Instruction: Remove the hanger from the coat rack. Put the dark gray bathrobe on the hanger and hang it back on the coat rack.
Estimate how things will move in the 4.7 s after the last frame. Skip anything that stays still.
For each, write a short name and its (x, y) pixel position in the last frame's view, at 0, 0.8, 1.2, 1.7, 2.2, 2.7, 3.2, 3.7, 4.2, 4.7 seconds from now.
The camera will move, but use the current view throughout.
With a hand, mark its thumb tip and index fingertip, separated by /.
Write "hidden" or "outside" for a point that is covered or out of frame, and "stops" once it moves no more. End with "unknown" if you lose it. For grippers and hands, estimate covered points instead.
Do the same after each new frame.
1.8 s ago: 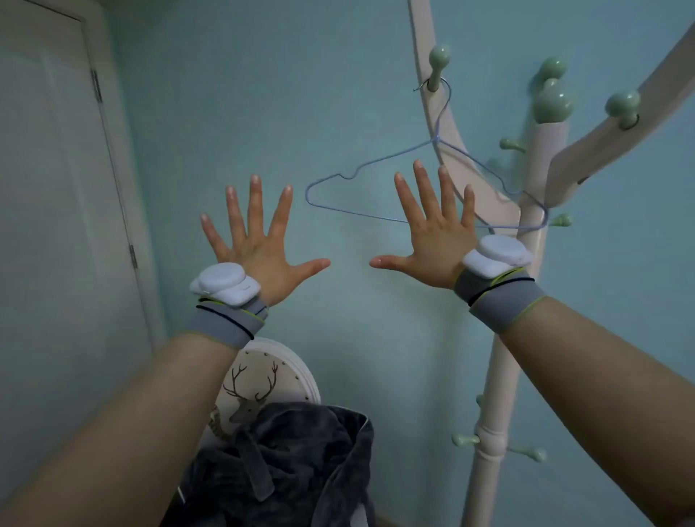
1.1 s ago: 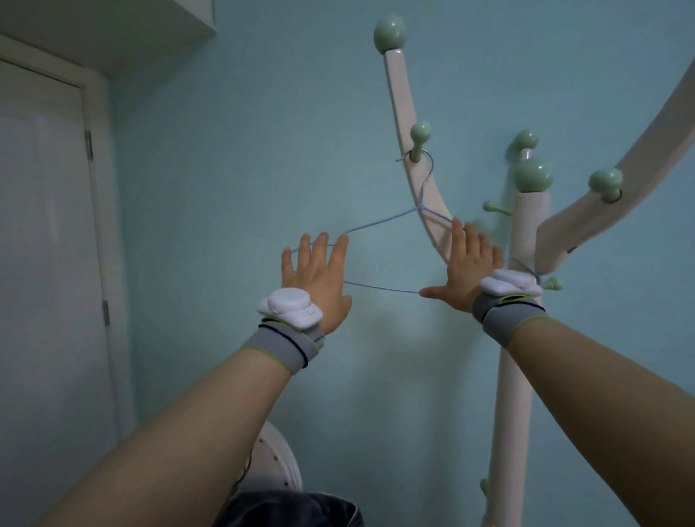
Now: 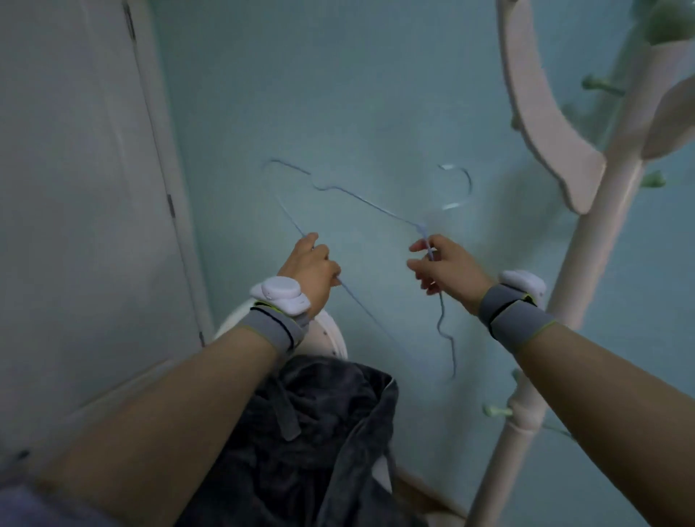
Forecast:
light blue wire hanger: (389, 261) (372, 394) (366, 386) (298, 295) (245, 275) (274, 238) (300, 244) (325, 245) (345, 266) (367, 271)
dark gray bathrobe: (304, 451) (304, 451) (296, 436) (232, 374) (197, 353) (220, 340) (225, 310) (254, 318) (251, 335) (237, 354)
left hand: (338, 269)/(338, 265) (350, 470)/(329, 437) (359, 465)/(352, 461) (245, 292)/(248, 298) (232, 271)/(240, 272) (247, 313)/(249, 307) (241, 216)/(248, 216) (250, 313)/(254, 309) (243, 256)/(241, 259) (252, 268)/(249, 272)
right hand: (409, 259)/(411, 255) (374, 360)/(375, 376) (365, 371)/(368, 375) (314, 288)/(308, 296) (231, 299)/(242, 271) (278, 235)/(270, 235) (282, 259)/(279, 235) (306, 229)/(303, 225) (326, 242)/(338, 241) (362, 249)/(377, 266)

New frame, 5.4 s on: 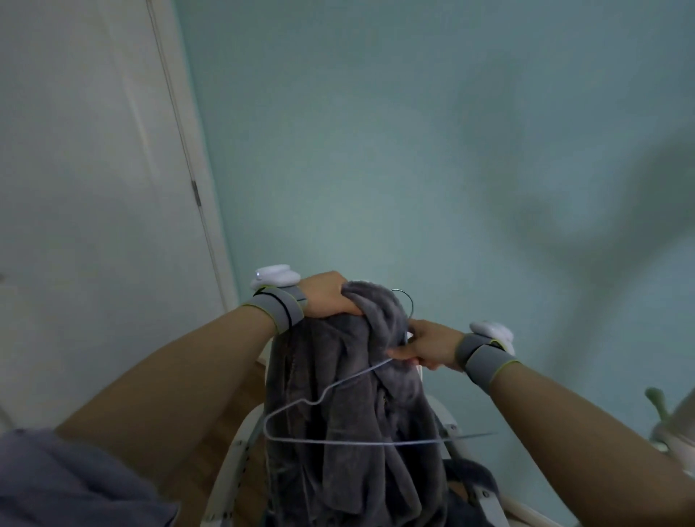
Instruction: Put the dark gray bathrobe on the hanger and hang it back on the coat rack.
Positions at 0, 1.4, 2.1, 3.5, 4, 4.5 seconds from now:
light blue wire hanger: (386, 397) (423, 326) (305, 320) (312, 260) (343, 273) (338, 309)
dark gray bathrobe: (353, 418) (367, 400) (337, 397) (314, 386) (331, 395) (334, 407)
left hand: (367, 309)/(348, 312) (339, 313)/(342, 315) (232, 296)/(244, 303) (216, 290)/(227, 296) (252, 301)/(264, 304) (297, 309)/(298, 306)
right hand: (382, 353)/(384, 342) (403, 283)/(405, 283) (423, 319)/(418, 320) (398, 282)/(393, 269) (346, 293)/(347, 275) (356, 287)/(362, 282)

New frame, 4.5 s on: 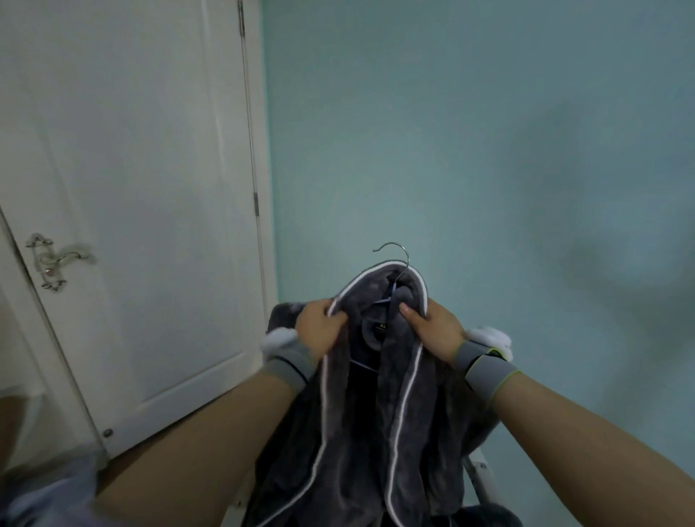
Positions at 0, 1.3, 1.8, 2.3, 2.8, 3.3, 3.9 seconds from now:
light blue wire hanger: (380, 321) (398, 379) (390, 390) (396, 326) outside outside outside
dark gray bathrobe: (367, 413) (384, 458) (388, 487) (391, 421) outside outside outside
left hand: (342, 315)/(342, 313) (368, 335)/(362, 348) (337, 338)/(339, 338) (368, 289)/(360, 278) outside outside (645, 131)/(609, 142)
right hand: (399, 302)/(404, 298) (413, 323)/(411, 337) (419, 374)/(416, 369) (426, 297)/(451, 304) outside outside outside

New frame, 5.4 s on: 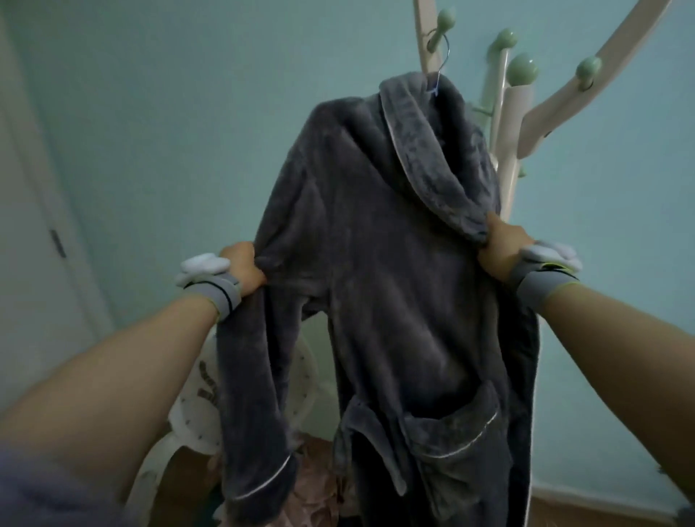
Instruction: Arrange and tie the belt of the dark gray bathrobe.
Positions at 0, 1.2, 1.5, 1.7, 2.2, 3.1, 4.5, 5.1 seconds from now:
dark gray bathrobe: (402, 299) (414, 296) (413, 292) (405, 296) (417, 287) stops
dark gray bathrobe belt: (375, 440) (318, 437) (335, 447) (326, 445) (409, 383) (459, 321) (375, 391) (477, 374)
left hand: (272, 267)/(264, 267) (259, 366)/(268, 358) (266, 360)/(275, 353) (264, 368)/(268, 363) (247, 361)/(238, 354) (441, 368)/(440, 392) (359, 373)/(364, 374) (481, 369)/(450, 366)
right hand: (483, 244)/(485, 226) (307, 454)/(329, 450) (331, 430)/(335, 432) (312, 440)/(341, 433) (412, 365)/(408, 371) (544, 350)/(527, 349) (504, 357)/(506, 348) (470, 340)/(475, 334)

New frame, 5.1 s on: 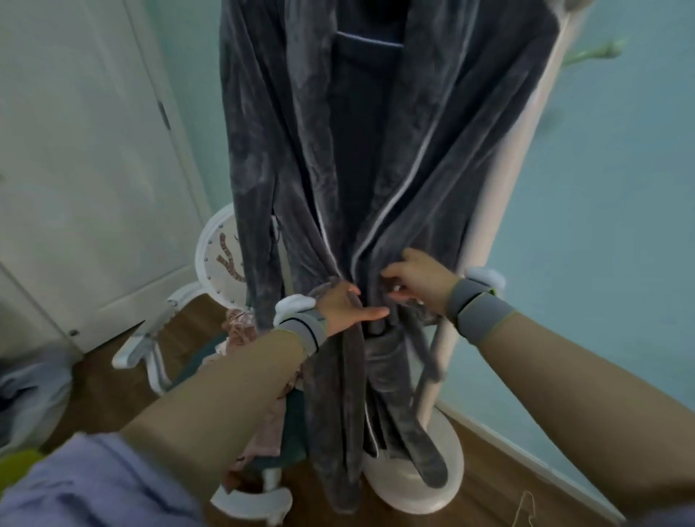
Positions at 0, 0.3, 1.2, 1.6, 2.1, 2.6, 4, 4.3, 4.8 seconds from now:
dark gray bathrobe: (364, 206) (379, 219) (379, 210) (373, 227) (378, 235) (376, 243) (380, 219) (378, 226) (374, 225)
dark gray bathrobe belt: (375, 310) (389, 322) (398, 297) (471, 347) (340, 361) (346, 355) (512, 282) (549, 273) (459, 353)
left hand: (386, 307)/(370, 296) (375, 302)/(373, 300) (376, 320)/(364, 306) (295, 337)/(280, 307) (352, 403)/(355, 341) (343, 416)/(360, 375) (454, 336)/(449, 293) (453, 330)/(448, 312) (440, 333)/(441, 329)
right hand: (381, 272)/(383, 266) (416, 297)/(410, 302) (402, 287)/(398, 293) (463, 332)/(464, 342) (337, 343)/(351, 369) (347, 342)/(353, 358) (514, 203)/(513, 206) (663, 122)/(660, 122) (451, 370)/(445, 356)

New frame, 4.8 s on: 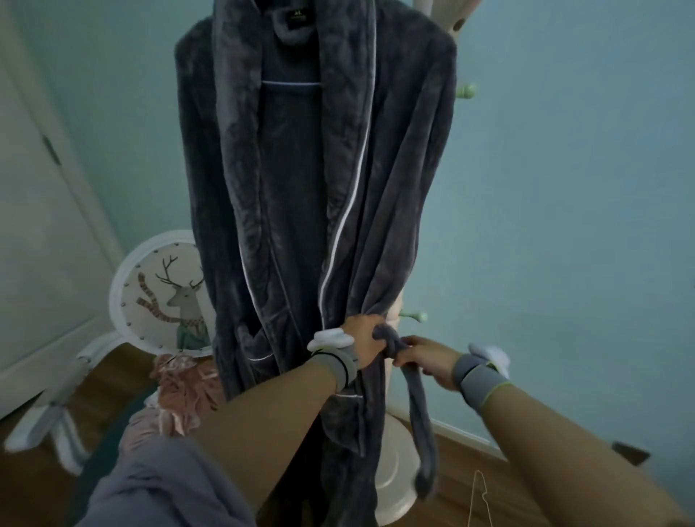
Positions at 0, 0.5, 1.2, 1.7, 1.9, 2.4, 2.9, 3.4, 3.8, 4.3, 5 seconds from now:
dark gray bathrobe: (309, 244) (318, 241) (324, 247) (330, 239) (334, 247) (312, 260) (318, 245) (318, 245) (336, 244) (339, 261) (307, 241)
dark gray bathrobe belt: (400, 350) (431, 297) (447, 334) (452, 319) (511, 269) (449, 281) (423, 320) (432, 315) (484, 292) (465, 331) (324, 321)
left hand: (381, 334)/(382, 332) (412, 339)/(397, 315) (263, 322)/(223, 306) (280, 341)/(267, 323) (255, 345)/(252, 330) (211, 260)/(225, 264) (211, 348)/(205, 358) (237, 319)/(231, 316) (198, 329)/(195, 326) (265, 345)/(253, 346) (344, 331)/(345, 339)
right hand: (395, 366)/(389, 356) (409, 293)/(422, 303) (439, 326)/(445, 343) (441, 310)/(443, 309) (546, 257)/(537, 258) (457, 275)/(448, 277) (427, 324)/(427, 332) (417, 296)/(423, 318) (481, 285)/(493, 297) (456, 324)/(451, 336) (342, 298)/(334, 311)

